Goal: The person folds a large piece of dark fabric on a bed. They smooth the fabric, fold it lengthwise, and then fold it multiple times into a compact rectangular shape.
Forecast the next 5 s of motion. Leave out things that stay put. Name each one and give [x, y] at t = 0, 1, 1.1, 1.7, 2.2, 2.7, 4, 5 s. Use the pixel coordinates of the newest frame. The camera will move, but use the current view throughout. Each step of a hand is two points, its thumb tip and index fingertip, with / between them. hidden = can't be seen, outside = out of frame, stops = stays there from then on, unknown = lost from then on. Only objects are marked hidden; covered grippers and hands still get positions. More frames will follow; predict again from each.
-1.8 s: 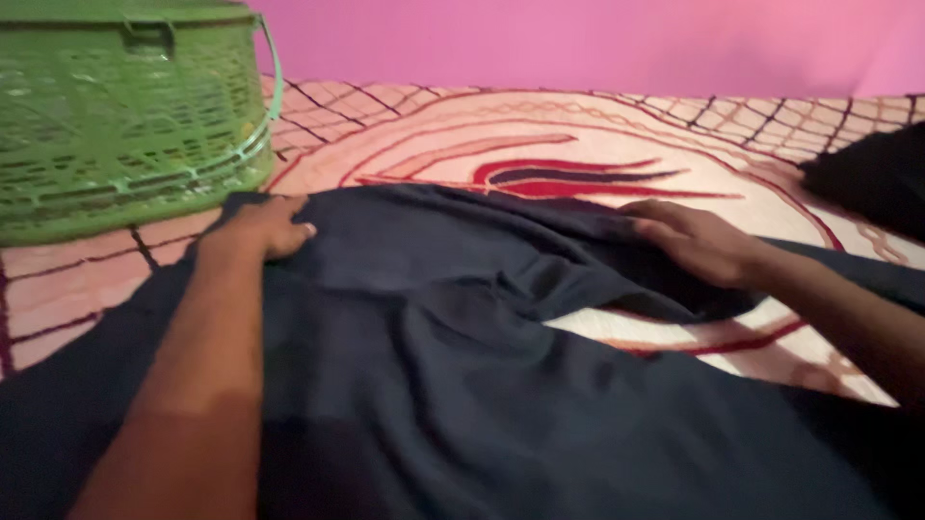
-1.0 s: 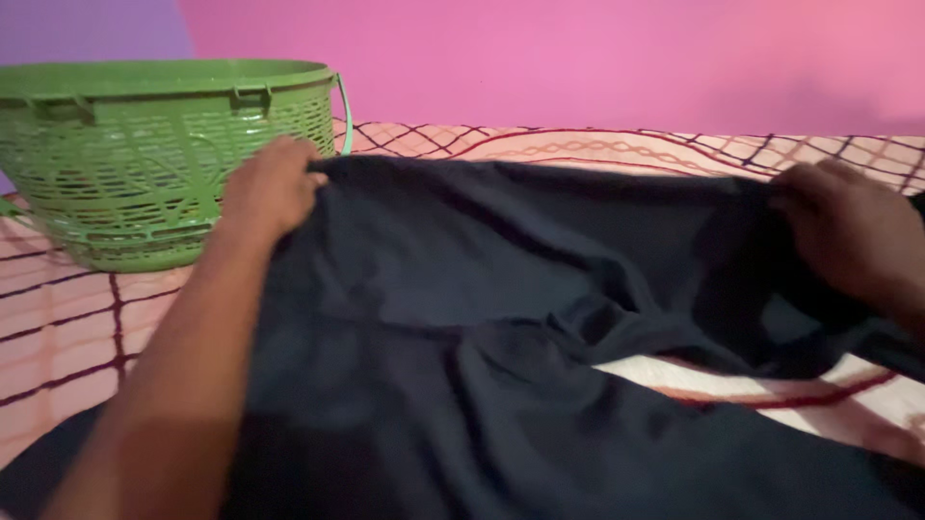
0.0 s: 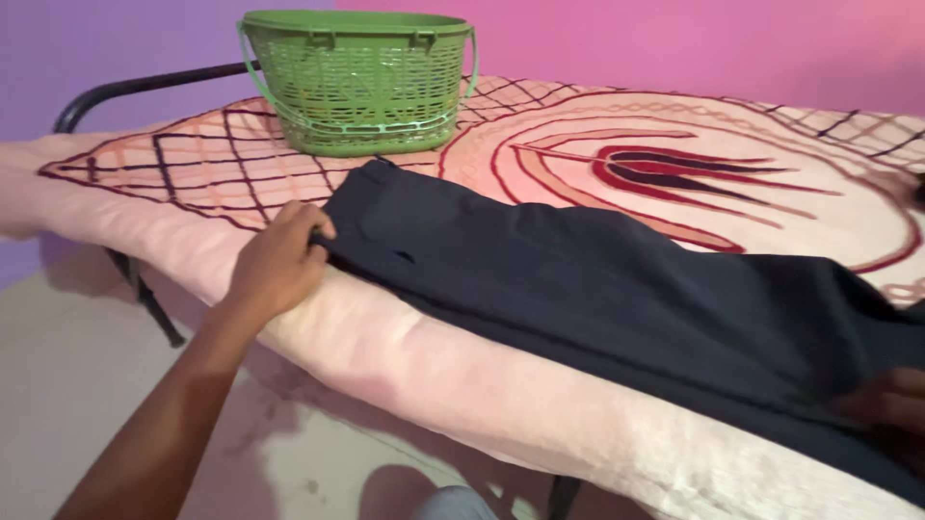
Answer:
dark navy trousers: [650, 303] [671, 318] [676, 315] [682, 317] [653, 288] [653, 288] [731, 348] [830, 365]
left hand: [318, 249]/[323, 233] [308, 221]/[301, 211] [315, 214]/[307, 209] [304, 206]/[286, 215] [438, 205]/[427, 181] [438, 226]/[426, 189] [717, 290]/[725, 258] [865, 289]/[835, 282]
right hand: [902, 420]/[846, 383] [862, 485]/[842, 455] [858, 486]/[837, 450] [846, 482]/[822, 417] [738, 438]/[673, 344] [657, 389]/[605, 318] [903, 391]/[853, 367] outside

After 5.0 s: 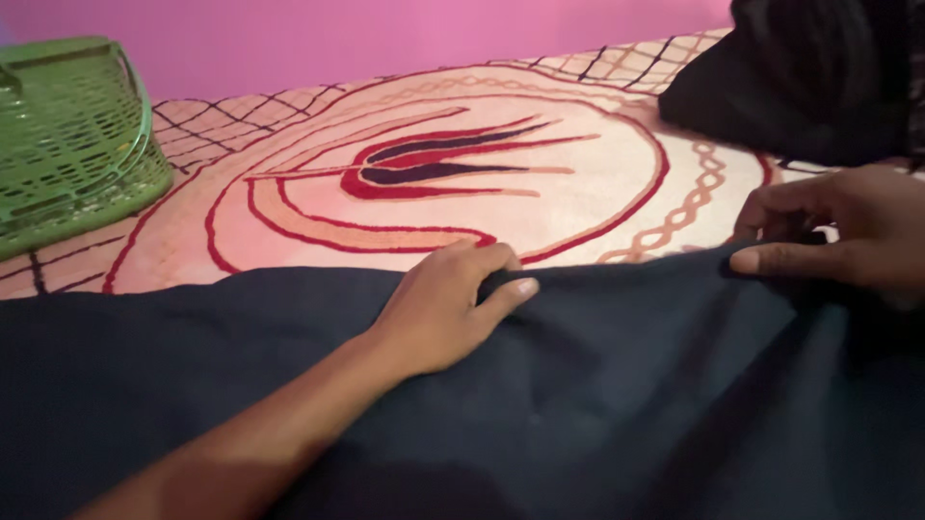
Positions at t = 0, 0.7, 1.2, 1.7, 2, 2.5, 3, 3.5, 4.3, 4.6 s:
dark navy trousers: [520, 390] [657, 391] [656, 388] [676, 389] [671, 390] [685, 397] [646, 381] stops
left hand: [529, 293]/[512, 287] [644, 441]/[682, 323] [624, 411]/[646, 329] [625, 405]/[642, 339] [626, 404]/[645, 339] [610, 416]/[653, 344] [616, 418]/[642, 335] [611, 410]/[631, 321] [639, 410]/[635, 315] [632, 401]/[631, 314]
right hand: [736, 266]/[743, 250] outside outside outside/[860, 131] [898, 203]/[886, 157] outside outside outside outside outside

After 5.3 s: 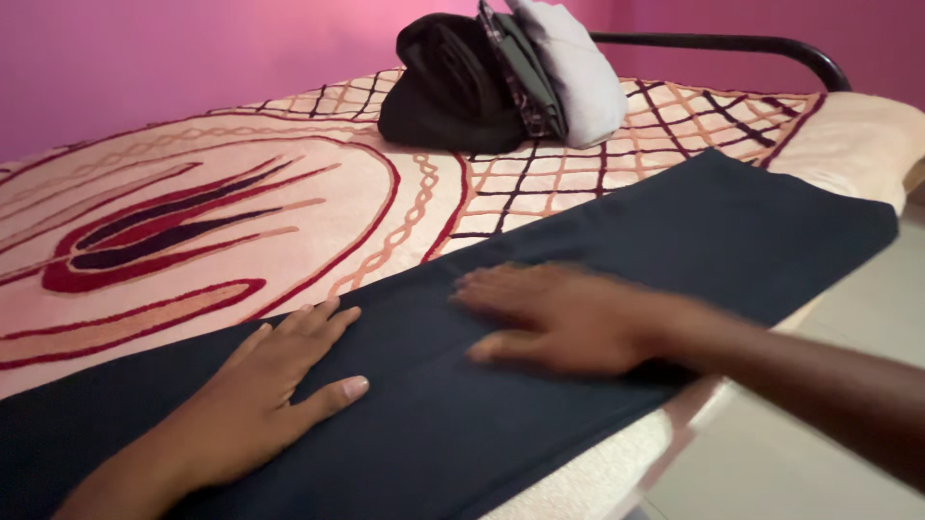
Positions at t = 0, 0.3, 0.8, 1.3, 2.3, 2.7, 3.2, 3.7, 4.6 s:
dark navy trousers: [405, 376] [405, 376] [405, 376] [405, 376] [405, 376] [405, 376] [405, 376] [405, 376] [361, 387]
left hand: [361, 388]/[352, 309] [365, 386]/[354, 311] [362, 377]/[359, 305] [403, 364]/[387, 298] [365, 379]/[342, 302] [362, 385]/[358, 368] [362, 416]/[364, 346] [364, 401]/[351, 335] [353, 427]/[310, 311]
right hand: [493, 350]/[474, 292] [684, 232]/[670, 212] [416, 370]/[404, 298] [710, 254]/[686, 241] [684, 248]/[647, 234] [527, 271]/[530, 260] [573, 300]/[565, 281] [617, 275]/[603, 248] [625, 299]/[584, 246]

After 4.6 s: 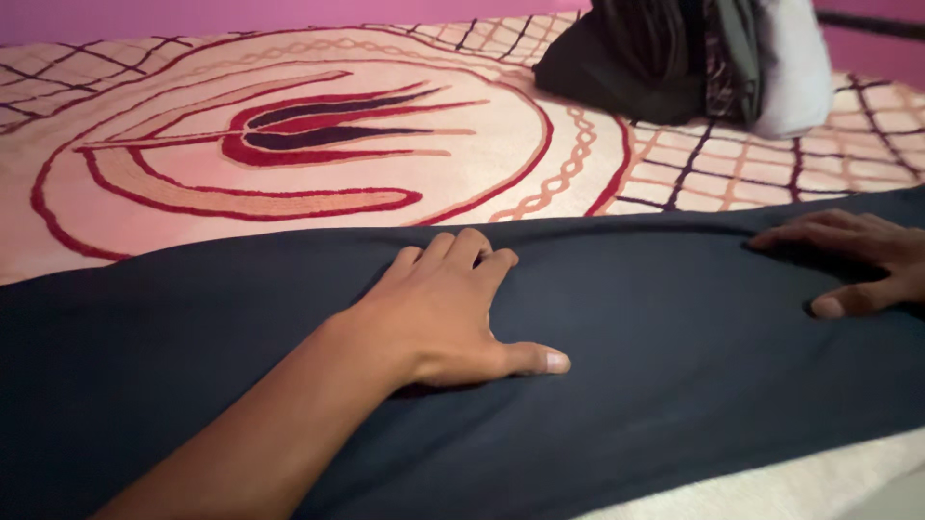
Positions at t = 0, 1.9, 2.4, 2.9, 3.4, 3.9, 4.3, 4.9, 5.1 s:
dark navy trousers: [506, 339] [502, 341] [402, 344] [402, 344] [319, 394] [326, 369] [310, 330] [269, 310] [247, 312]
left hand: [557, 370]/[501, 255] [436, 270]/[398, 231] [130, 277]/[89, 263] [38, 268]/outside outside outside outside outside outside
right hand: [801, 314]/[754, 248] [906, 203]/outside unknown

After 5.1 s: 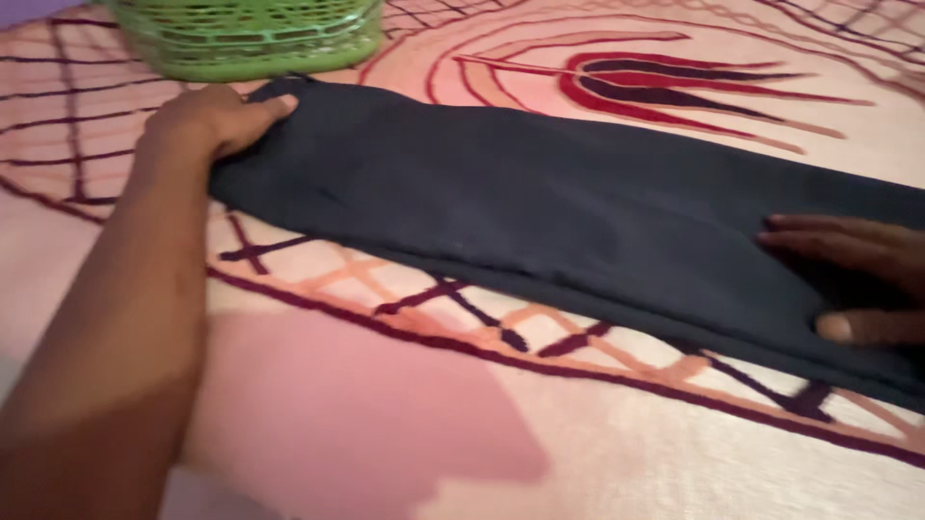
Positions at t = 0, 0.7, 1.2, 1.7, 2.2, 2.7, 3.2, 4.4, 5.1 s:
dark navy trousers: [636, 231] [621, 237] outside outside outside outside outside outside outside
left hand: [288, 113]/[220, 105] [219, 136]/[155, 126] [602, 239]/[600, 168] [799, 294]/[784, 216] [913, 369]/[908, 269] [895, 375]/[889, 279] [895, 361]/[880, 274] [871, 371]/[859, 287] [863, 371]/[852, 286]
right hand: [813, 313]/[778, 232] [765, 349]/[719, 265] [777, 350]/[728, 257] outside/[914, 282] outside outside outside outside outside

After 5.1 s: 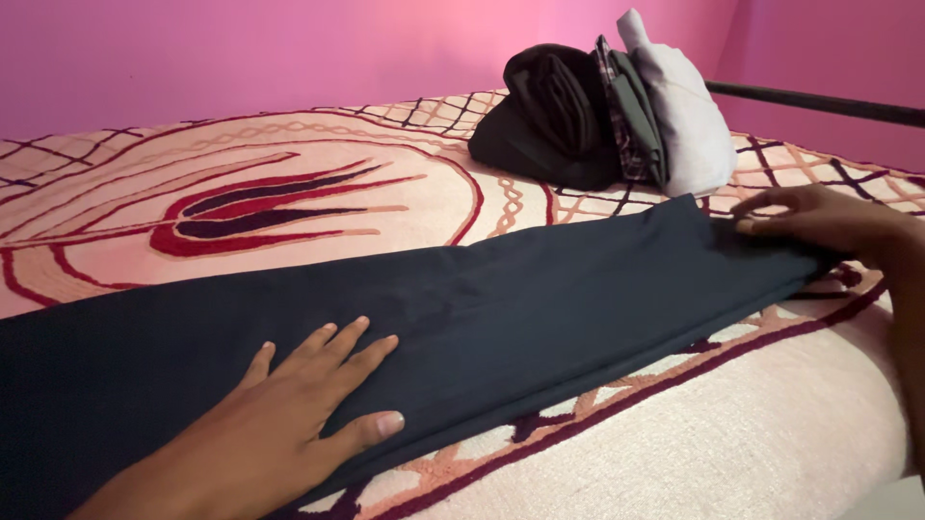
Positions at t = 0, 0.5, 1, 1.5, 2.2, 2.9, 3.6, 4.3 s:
dark navy trousers: [383, 339] [382, 338] [383, 335] [384, 335] [341, 364] [341, 364] [341, 364] [279, 381]
left hand: [386, 424]/[383, 342] [383, 424]/[380, 342] [379, 421]/[380, 342] [384, 419]/[383, 337] [384, 406]/[385, 337] [341, 397]/[343, 321] [350, 414]/[349, 326] [336, 485]/[322, 451]
right hand: [737, 233]/[742, 221] [744, 214]/[774, 214] [739, 230]/[772, 209] [749, 241]/[778, 238] [631, 241]/[617, 188] [437, 369]/[404, 293] [436, 415]/[404, 378] [448, 459]/[438, 424]

